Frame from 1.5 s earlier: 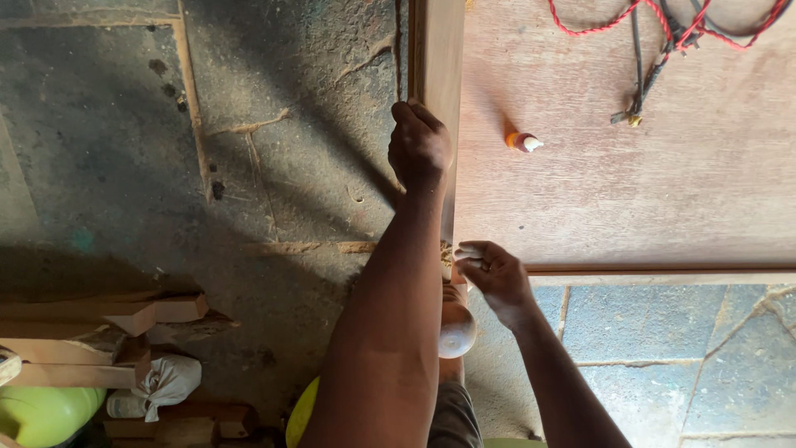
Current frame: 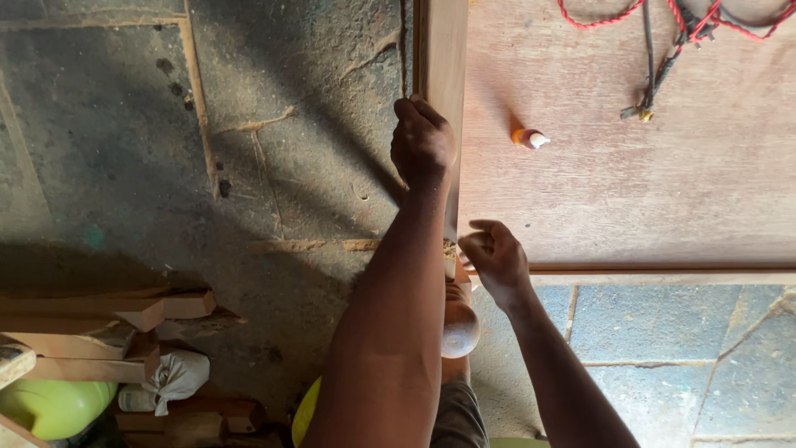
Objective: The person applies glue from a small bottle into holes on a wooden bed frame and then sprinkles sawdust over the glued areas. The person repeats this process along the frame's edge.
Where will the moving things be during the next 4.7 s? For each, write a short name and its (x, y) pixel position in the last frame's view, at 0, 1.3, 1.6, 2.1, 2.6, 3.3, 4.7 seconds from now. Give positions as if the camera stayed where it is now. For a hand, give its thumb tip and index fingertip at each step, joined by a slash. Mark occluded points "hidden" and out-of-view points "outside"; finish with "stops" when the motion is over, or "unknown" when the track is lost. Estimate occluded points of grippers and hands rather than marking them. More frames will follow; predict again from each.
small clump of sawdust: (450, 250) (450, 261) (452, 258) hidden hidden hidden (420, 313)
left hand: (420, 97)/(417, 113) (419, 103)/(417, 120) (419, 103)/(418, 121) (393, 134)/(390, 145) (457, 182)/(455, 191) (369, 192)/(367, 199) (377, 158)/(374, 170)
right hand: (460, 241)/(472, 226) (436, 268)/(472, 231) (441, 262)/(476, 227) (446, 276)/(468, 242) (403, 282)/(414, 252) (427, 318)/(445, 284) (431, 322)/(451, 285)

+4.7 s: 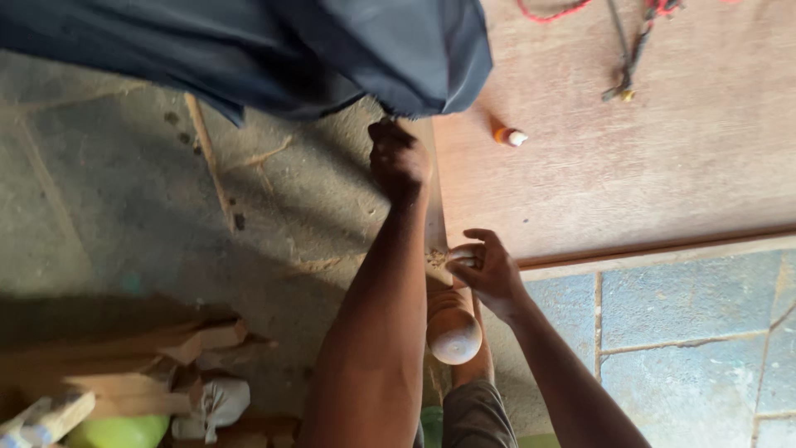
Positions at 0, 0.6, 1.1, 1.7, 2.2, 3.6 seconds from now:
right hand: (446, 264)/(465, 233) (442, 259)/(466, 234) (430, 247)/(458, 224) (436, 251)/(457, 226) (439, 264)/(458, 231) (423, 252)/(455, 216)

